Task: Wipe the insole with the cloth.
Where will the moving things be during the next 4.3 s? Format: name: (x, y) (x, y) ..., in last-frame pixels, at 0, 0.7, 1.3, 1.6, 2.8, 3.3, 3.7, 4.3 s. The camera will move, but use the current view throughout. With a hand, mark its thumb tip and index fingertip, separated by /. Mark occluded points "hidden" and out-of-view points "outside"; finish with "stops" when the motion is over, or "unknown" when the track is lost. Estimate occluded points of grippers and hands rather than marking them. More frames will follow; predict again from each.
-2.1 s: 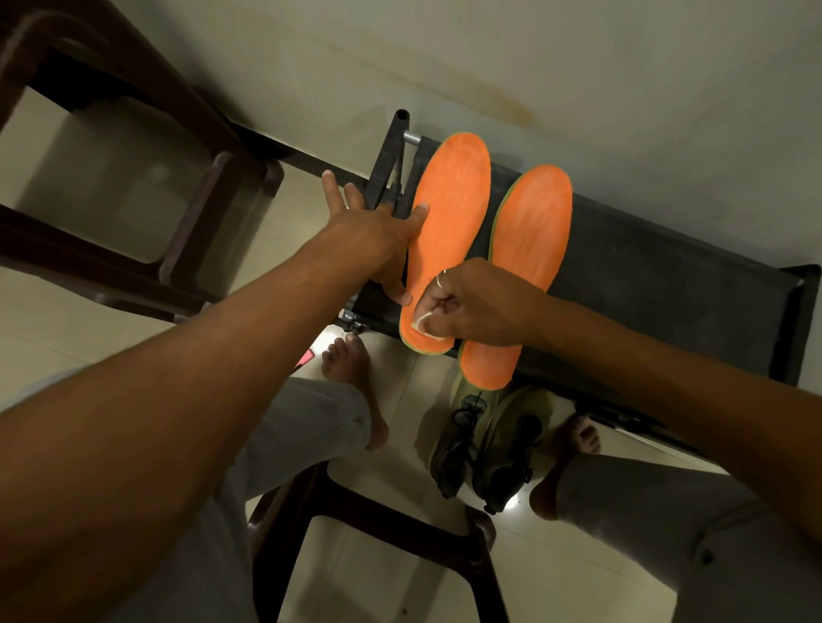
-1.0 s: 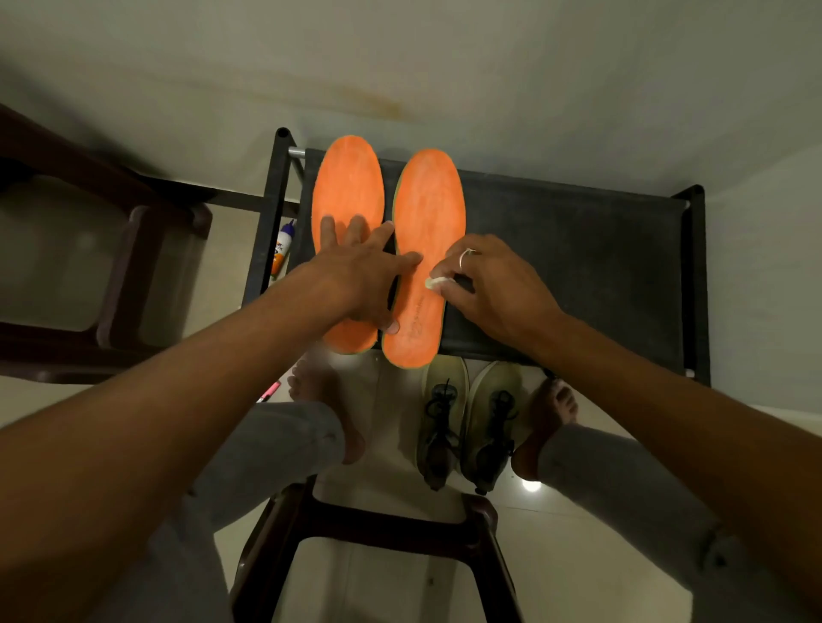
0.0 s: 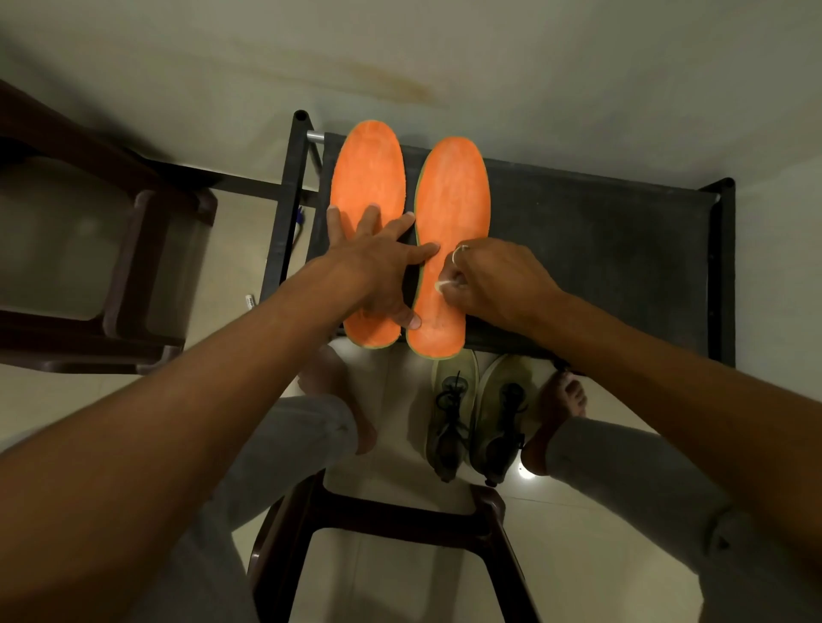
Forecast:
small white cloth: (444, 285) (442, 268) (434, 290) (433, 292) (431, 271) (442, 274) (440, 291) (434, 293)
right hand: (446, 278)/(455, 280) (441, 267)/(449, 265) (435, 287)/(442, 288) (436, 280)/(445, 282) (427, 276)/(428, 278) (438, 274)/(443, 273) (436, 290)/(442, 290) (432, 294)/(437, 294)

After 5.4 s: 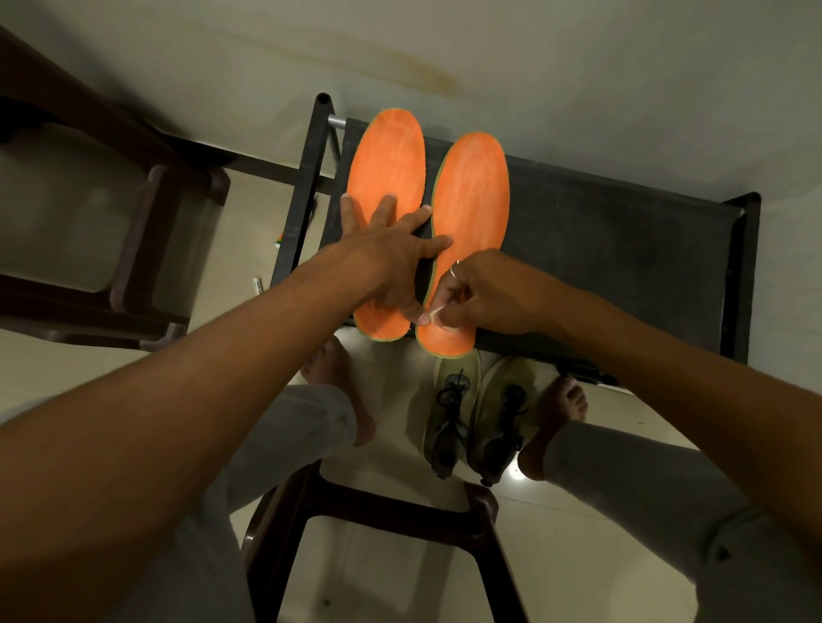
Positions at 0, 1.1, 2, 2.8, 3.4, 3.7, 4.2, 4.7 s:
small white cloth: (435, 312) (435, 317) (446, 324) (446, 315) (448, 326) (445, 320) (447, 334) (435, 325)
left hand: (428, 319)/(450, 232) (423, 334)/(447, 231) (421, 334)/(447, 231) (422, 334)/(448, 232) (424, 335)/(448, 231) (424, 336)/(449, 232) (416, 337)/(447, 232) (413, 337)/(447, 232)
right hand: (444, 313)/(445, 313) (435, 320)/(435, 322) (444, 327)/(445, 327) (441, 315)/(446, 318) (447, 326)/(445, 324) (445, 321)/(438, 322) (446, 328)/(450, 334) (440, 329)/(440, 338)

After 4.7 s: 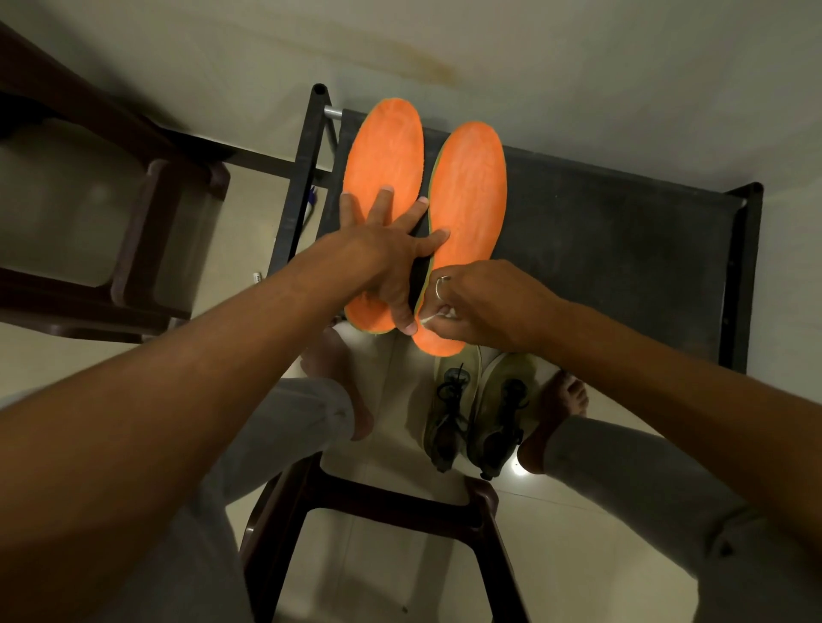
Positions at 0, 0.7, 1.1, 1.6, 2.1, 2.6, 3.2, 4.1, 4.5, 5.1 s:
small white cloth: (432, 317) (442, 306) (461, 251) (444, 290) (456, 245) (440, 259) (440, 262) (450, 231) (446, 206) (439, 213)
left hand: (410, 330)/(444, 225) (419, 323)/(444, 225) (439, 301)/(446, 213) (439, 299)/(447, 211) (439, 298)/(447, 210) (438, 298)/(437, 199) (437, 298)/(432, 202) stops
right hand: (436, 321)/(436, 331) (440, 305)/(435, 299) (457, 257)/(456, 253) (444, 287)/(448, 285) (448, 254)/(453, 254) (439, 256)/(444, 256) (439, 256)/(443, 254) (450, 223)/(453, 216) (449, 193)/(456, 191) (443, 204)/(444, 201)

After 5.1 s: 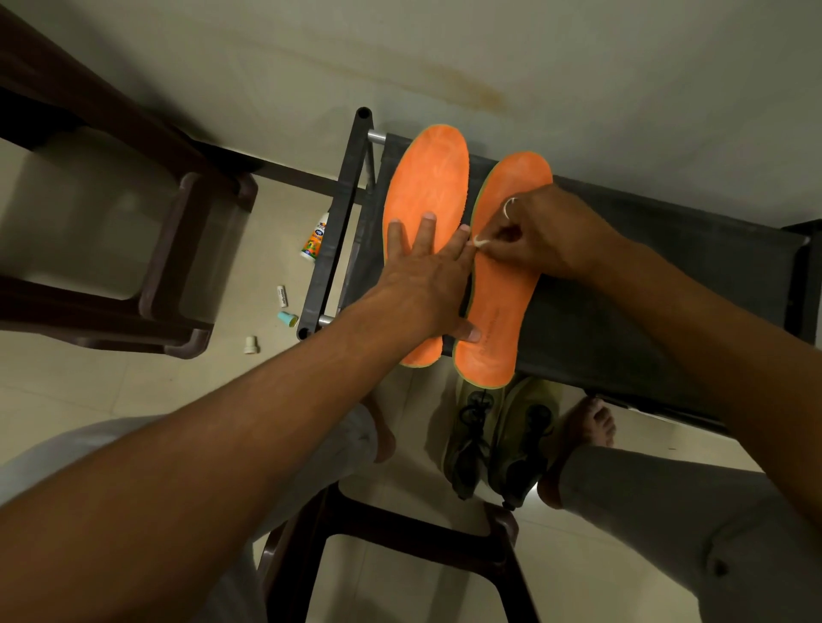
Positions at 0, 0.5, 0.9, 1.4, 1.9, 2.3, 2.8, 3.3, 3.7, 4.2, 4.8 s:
small white cloth: (480, 243) (501, 186) (499, 190) (492, 201) (516, 165) (517, 158) (516, 163) (520, 164) (507, 157) (537, 165) (533, 156)
right hand: (486, 234)/(486, 230) (506, 184)/(515, 182) (501, 191)/(507, 187) (502, 191)/(512, 190) (519, 162)/(527, 170) (519, 154)/(518, 170) (524, 160)/(524, 153) (523, 159)/(527, 161) (514, 155)/(516, 158) (537, 158)/(543, 169) (533, 150)/(538, 154)

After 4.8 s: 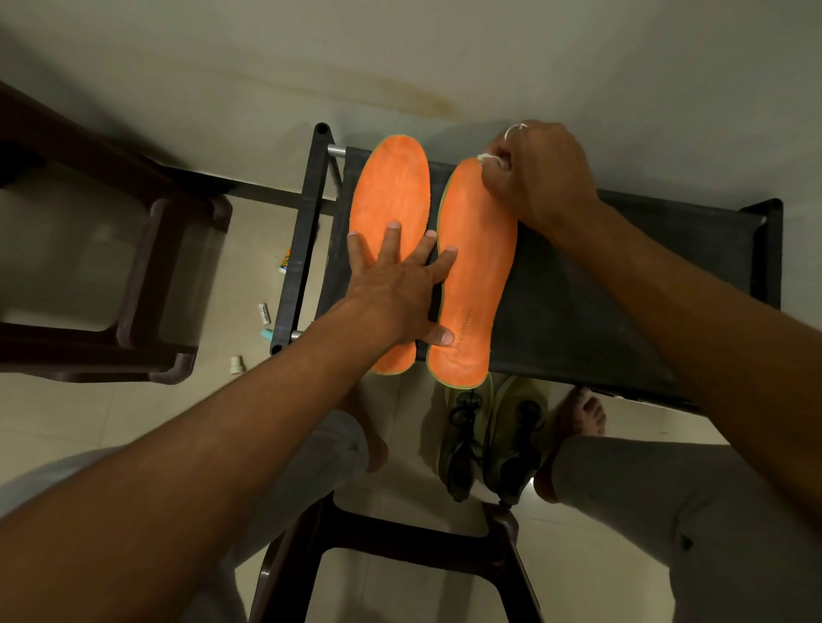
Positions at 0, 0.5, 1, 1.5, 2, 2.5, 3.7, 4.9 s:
small white cloth: (488, 158) (476, 156) (475, 167) (491, 178) (474, 191) (462, 184) (453, 230) (477, 210)
right hand: (486, 152)/(494, 156) (476, 154)/(482, 160) (482, 167)/(480, 163) (497, 177)/(497, 170) (483, 193)/(486, 188) (468, 183)/(477, 182) (453, 229)/(454, 224) (479, 207)/(488, 210)

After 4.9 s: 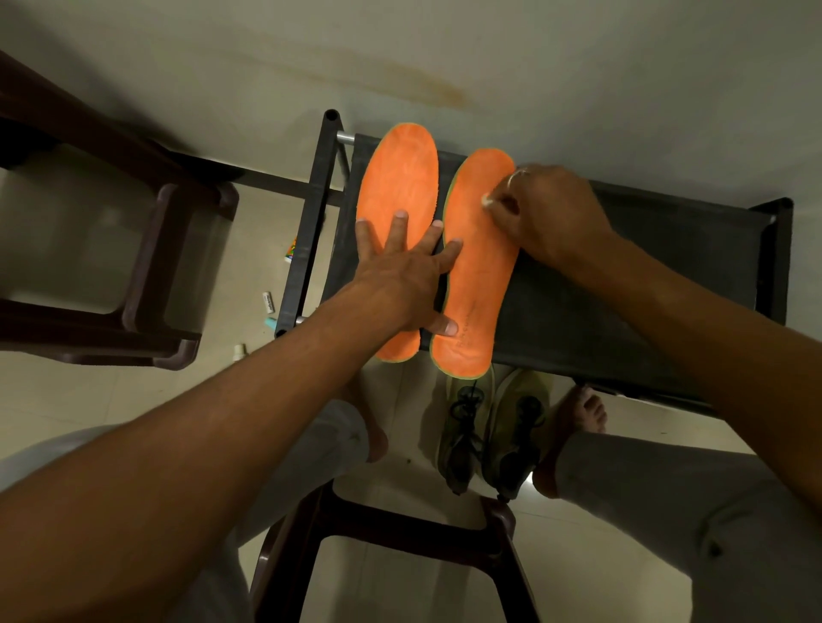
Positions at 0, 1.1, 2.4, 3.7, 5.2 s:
small white cloth: (487, 202) (481, 275) (455, 210) (475, 270) (465, 305)
left hand: (455, 326)/(457, 233) (455, 325)/(457, 232) (453, 330)/(436, 203) (453, 328)/(448, 225) (452, 330)/(448, 225)
right hand: (489, 198)/(498, 202) (483, 282)/(500, 283) (463, 209)/(464, 206) (474, 274)/(477, 270) (462, 303)/(463, 302)

